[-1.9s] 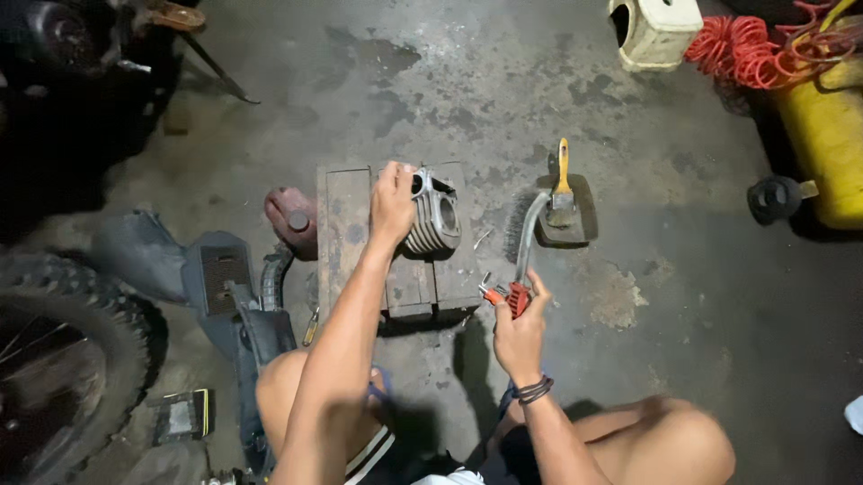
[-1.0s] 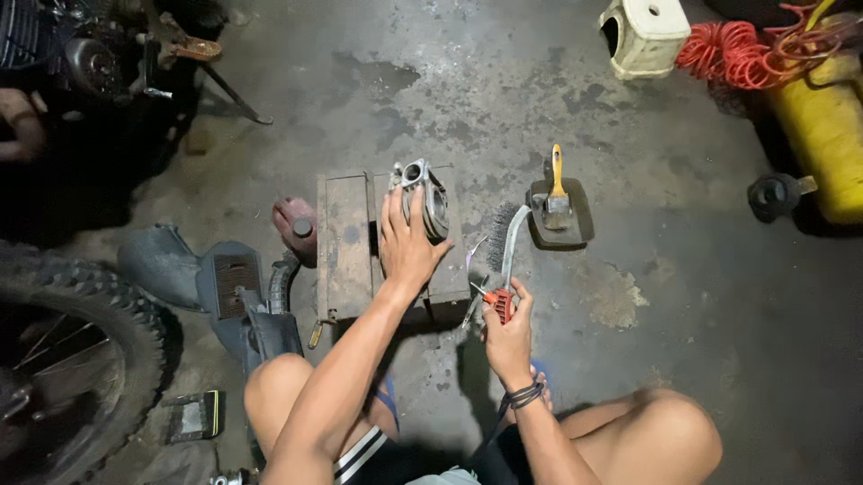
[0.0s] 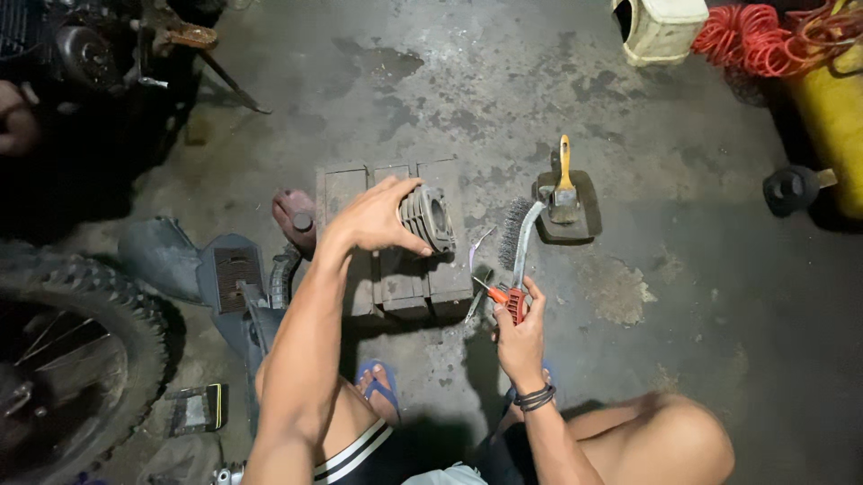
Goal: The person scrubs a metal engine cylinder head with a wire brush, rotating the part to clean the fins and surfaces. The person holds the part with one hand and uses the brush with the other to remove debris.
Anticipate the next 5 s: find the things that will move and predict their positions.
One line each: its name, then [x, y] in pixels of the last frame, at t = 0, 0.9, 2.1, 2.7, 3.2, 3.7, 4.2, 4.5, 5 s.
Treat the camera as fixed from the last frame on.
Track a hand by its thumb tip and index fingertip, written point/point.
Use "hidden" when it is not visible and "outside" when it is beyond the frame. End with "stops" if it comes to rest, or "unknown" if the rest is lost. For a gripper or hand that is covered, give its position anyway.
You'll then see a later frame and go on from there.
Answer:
finned metal engine cylinder: [427, 218] [416, 212] [437, 207] stops
wire brush with red handle: [522, 257] [494, 257] [475, 255] [477, 243] [478, 254] [476, 242] [475, 234] [473, 246] [476, 245]
left hand: [427, 257]/[420, 181] [419, 251]/[403, 176] [459, 200]/[437, 175] stops
right hand: [500, 310]/[525, 283] [490, 304]/[502, 278] [466, 295]/[483, 260] [464, 281]/[482, 248] [470, 299]/[484, 265] [462, 288]/[476, 251] [464, 275]/[479, 238] [462, 288]/[479, 255] [461, 287]/[480, 255]

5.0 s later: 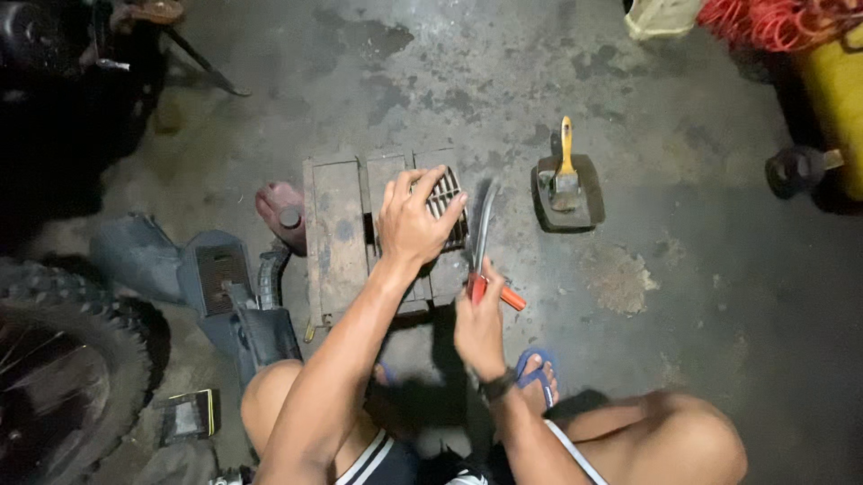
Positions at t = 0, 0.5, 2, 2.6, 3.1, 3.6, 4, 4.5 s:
finned metal engine cylinder: [444, 205] [445, 208] [418, 216] [441, 212] stops
wire brush with red handle: [480, 247] [480, 251] [529, 266] [501, 257] [493, 241] [484, 179] [480, 170] [486, 193]
left hand: [464, 195]/[441, 169] [466, 199]/[442, 173] [375, 201]/[393, 182] [429, 189]/[436, 178] [425, 191]/[433, 186] stops
right hand: [465, 292]/[485, 257] [464, 295]/[485, 261] [524, 311]/[508, 297] [520, 314]/[517, 273] [502, 300]/[508, 262] [480, 225]/[484, 192] [483, 214]/[486, 182] [489, 244]/[490, 209]

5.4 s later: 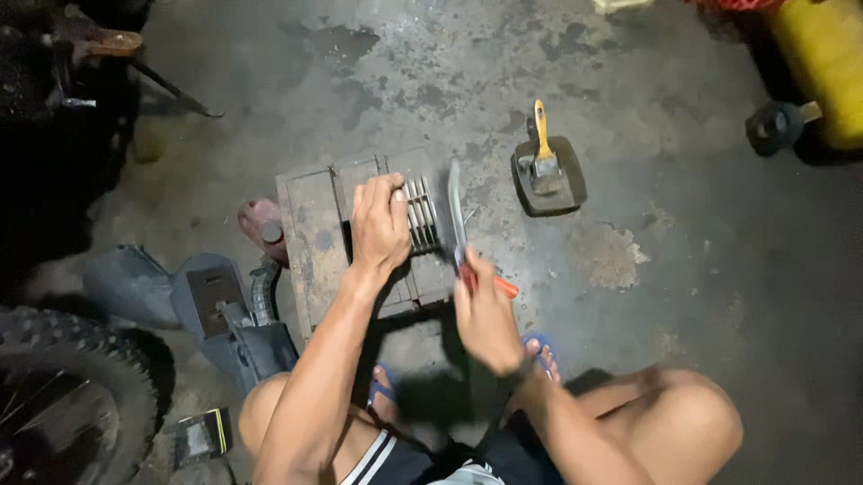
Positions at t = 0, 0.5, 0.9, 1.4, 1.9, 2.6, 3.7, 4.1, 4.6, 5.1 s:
finned metal engine cylinder: [414, 217] [418, 217] [415, 216] [413, 216] [399, 220] [390, 220] [386, 214] stops
wire brush with red handle: [460, 236] [450, 183] [448, 195] [453, 207] [506, 191] [449, 244] [423, 235] [432, 229] [467, 246] [439, 232]
left hand: [395, 193]/[403, 190] [399, 193]/[405, 188] [401, 195]/[405, 188] [396, 195]/[401, 188] [359, 203]/[372, 191] [357, 203]/[369, 190] [343, 199]/[356, 191] [344, 195]/[361, 184] stops
right hand: [461, 286]/[466, 253] [457, 240]/[459, 202] [455, 250]/[455, 215] [457, 261]/[460, 223] [504, 239]/[517, 210] [457, 276]/[469, 273] [444, 252]/[460, 259] [455, 248]/[471, 249] [491, 261]/[512, 267] [468, 245]/[487, 253]

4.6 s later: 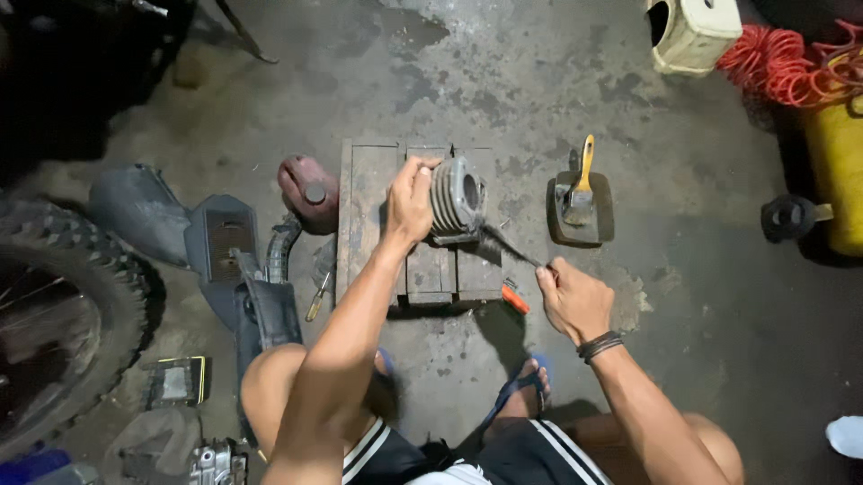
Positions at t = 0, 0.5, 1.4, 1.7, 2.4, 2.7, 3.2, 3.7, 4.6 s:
finned metal engine cylinder: [454, 199] [455, 201] [453, 199] [457, 199] [466, 207] [469, 201] [478, 206] [482, 206] [483, 211]
wire brush with red handle: [518, 253] [497, 232] [484, 219] [495, 234] [564, 269] [526, 288] [564, 233] [525, 235] [586, 268]
left hand: [422, 170]/[440, 164] [424, 173]/[441, 167] [417, 171]/[432, 165] [424, 178]/[439, 171] [435, 180]/[441, 166] [462, 181]/[461, 163] [483, 182]/[477, 165] [495, 185]/[487, 170] [457, 213]/[517, 199]
right hand: [541, 273]/[556, 284] [525, 253]/[538, 264] [486, 254]/[484, 268] [494, 258]/[495, 280] [545, 305]/[564, 280] [525, 331]/[535, 295] [536, 272]/[563, 238] [508, 271]/[528, 238] [570, 308]/[598, 279]

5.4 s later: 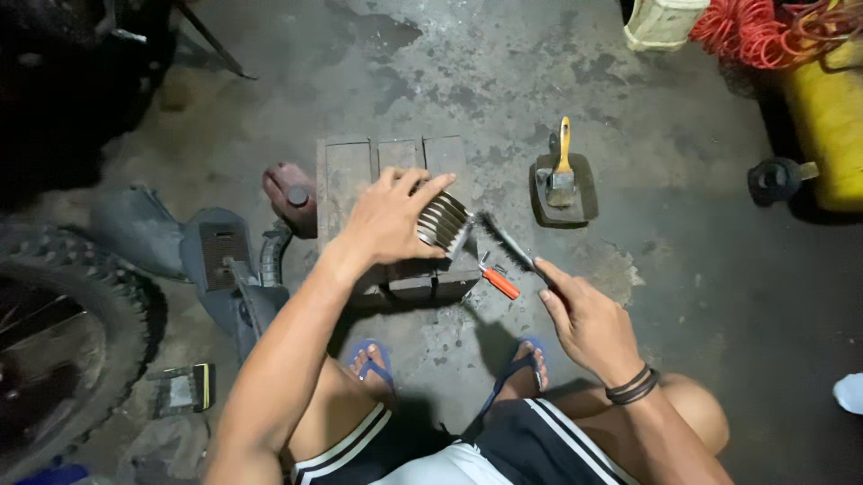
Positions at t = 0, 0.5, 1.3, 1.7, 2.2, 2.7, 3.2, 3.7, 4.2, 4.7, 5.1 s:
finned metal engine cylinder: [440, 222] [456, 227] [452, 237] [451, 234] [449, 231] [441, 225] [437, 229] [437, 233] [434, 228] [408, 199] [412, 188]
wire brush with red handle: [520, 253] [561, 254] [487, 227] [491, 225] [502, 223] [499, 253] [514, 208] [500, 214] [521, 219] [565, 221] [548, 220]
left hand: [439, 260]/[446, 181] [461, 258]/[467, 199] [454, 259]/[460, 212] [460, 252]/[457, 210] [457, 256]/[454, 203] [451, 254]/[440, 196] [447, 256]/[436, 202] [449, 255]/[439, 206] [446, 254]/[430, 199] [398, 200]/[370, 159] [394, 180]/[375, 158]
right hand: [546, 295]/[538, 265] [560, 307]/[571, 278] [491, 266]/[493, 256] [498, 259]/[490, 256] [508, 259]/[496, 256] [503, 299]/[510, 272] [507, 251]/[517, 226] [489, 259]/[501, 236] [514, 258]/[527, 235] [545, 260]/[560, 249] [527, 264]/[545, 249]

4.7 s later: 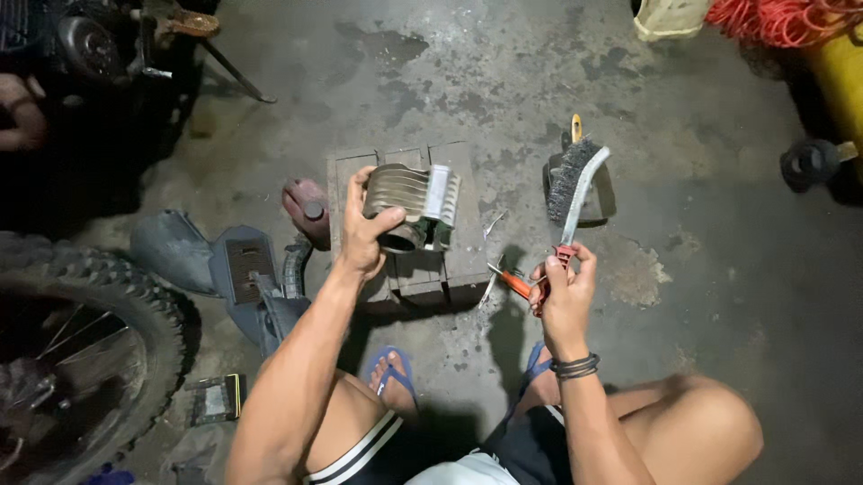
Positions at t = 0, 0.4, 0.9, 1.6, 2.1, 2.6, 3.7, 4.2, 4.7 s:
finned metal engine cylinder: [411, 206] [414, 196] [430, 197] [435, 227] stops
wire brush with red handle: [572, 218] [553, 218] [519, 171] [493, 208] [550, 206] [514, 260] [506, 246] [502, 260] [495, 274]
left hand: [401, 207]/[373, 171] [395, 189]/[377, 169] [394, 182]/[394, 185] [433, 219]/[411, 212] [438, 268]/[415, 189] [424, 268]/[432, 196] [431, 202]/[428, 190] stops
right hand: [553, 259]/[570, 247] [535, 264]/[553, 248] [508, 227]/[531, 198] [475, 244]/[501, 228] [548, 241]/[554, 234] [532, 287]/[539, 281] [542, 282]/[523, 253] [546, 287]/[526, 263] [536, 305]/[520, 284]

